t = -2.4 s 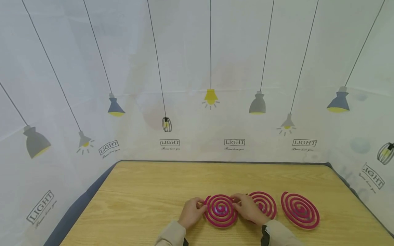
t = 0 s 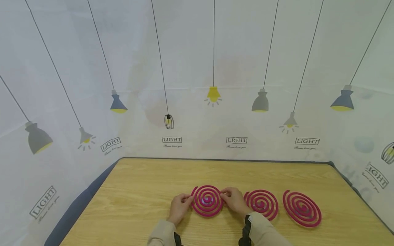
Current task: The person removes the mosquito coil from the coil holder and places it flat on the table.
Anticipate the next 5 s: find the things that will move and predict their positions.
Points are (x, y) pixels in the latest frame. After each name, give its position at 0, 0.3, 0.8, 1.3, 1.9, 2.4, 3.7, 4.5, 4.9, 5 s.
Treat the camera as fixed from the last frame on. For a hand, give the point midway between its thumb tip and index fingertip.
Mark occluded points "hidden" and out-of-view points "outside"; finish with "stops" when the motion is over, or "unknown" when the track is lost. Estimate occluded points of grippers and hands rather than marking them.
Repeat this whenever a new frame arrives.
pink spiral mosquito coil: (207, 201) (207, 200) (207, 199) (208, 197) (207, 193) (205, 189) (200, 184) stops
left hand: (194, 193) (193, 192) (193, 190) (194, 188) (193, 184) (192, 181) (187, 182) stops
right hand: (219, 191) (219, 190) (220, 189) (220, 188) (220, 184) (218, 179) (212, 177) (213, 180) stops

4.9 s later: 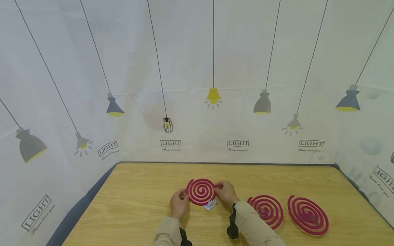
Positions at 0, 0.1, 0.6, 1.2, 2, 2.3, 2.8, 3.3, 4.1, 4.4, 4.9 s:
left hand: (188, 189) (188, 189) (188, 188) (188, 186) (204, 188) (216, 194) (235, 199) (243, 199) (246, 200) stops
right hand: (214, 184) (214, 185) (214, 185) (214, 183) (224, 181) (234, 182) (250, 183) (264, 185) (271, 192) (273, 195) (274, 196)

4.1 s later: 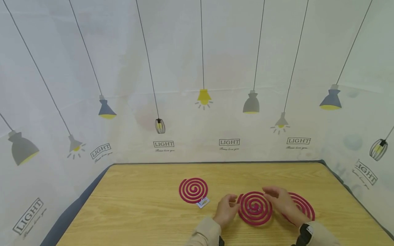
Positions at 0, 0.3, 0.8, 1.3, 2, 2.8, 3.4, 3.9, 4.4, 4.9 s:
pink spiral mosquito coil: (255, 208) (255, 208) (255, 208) (255, 208) (251, 208) (239, 207) (234, 207) (231, 206) stops
small metal coil holder: (254, 209) (254, 209) (254, 210) (254, 210) (250, 208) (240, 208) (235, 208) (232, 207) stops
left hand: (237, 197) (237, 199) (237, 200) (237, 201) (234, 199) (223, 198) (219, 198) (216, 197) stops
right hand: (261, 189) (262, 191) (263, 192) (262, 195) (259, 196) (249, 197) (244, 196) (241, 194) stops

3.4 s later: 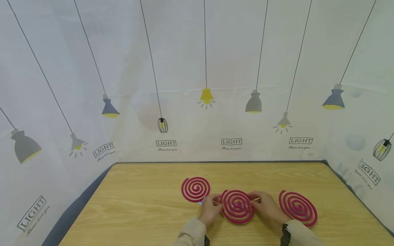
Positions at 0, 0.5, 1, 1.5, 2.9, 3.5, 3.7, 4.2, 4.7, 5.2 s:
pink spiral mosquito coil: (237, 206) (234, 205) (233, 203) (233, 203) (233, 203) (233, 202) (234, 202) (233, 200) (233, 195) (232, 189)
left hand: (221, 197) (218, 197) (217, 196) (217, 195) (217, 195) (218, 194) (218, 193) (218, 190) (217, 186) (216, 182)
right hand: (247, 195) (244, 194) (242, 191) (242, 191) (242, 192) (242, 192) (243, 191) (244, 190) (244, 186) (244, 180)

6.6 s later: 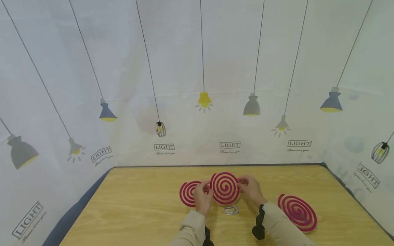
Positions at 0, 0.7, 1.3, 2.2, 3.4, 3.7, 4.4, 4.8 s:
left hand: (211, 183) (214, 186) (216, 188) stops
right hand: (236, 179) (239, 182) (240, 185) stops

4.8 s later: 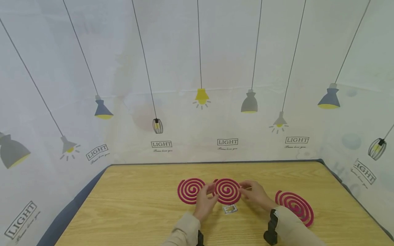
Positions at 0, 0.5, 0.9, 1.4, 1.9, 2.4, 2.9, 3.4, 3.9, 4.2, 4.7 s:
left hand: (216, 186) (223, 189) (236, 192) (247, 194) (259, 198) (268, 198) (271, 193) (277, 199) (276, 202) stops
right hand: (239, 184) (243, 185) (248, 186) (258, 186) (269, 182) (283, 181) (294, 184) (299, 190) (297, 193) stops

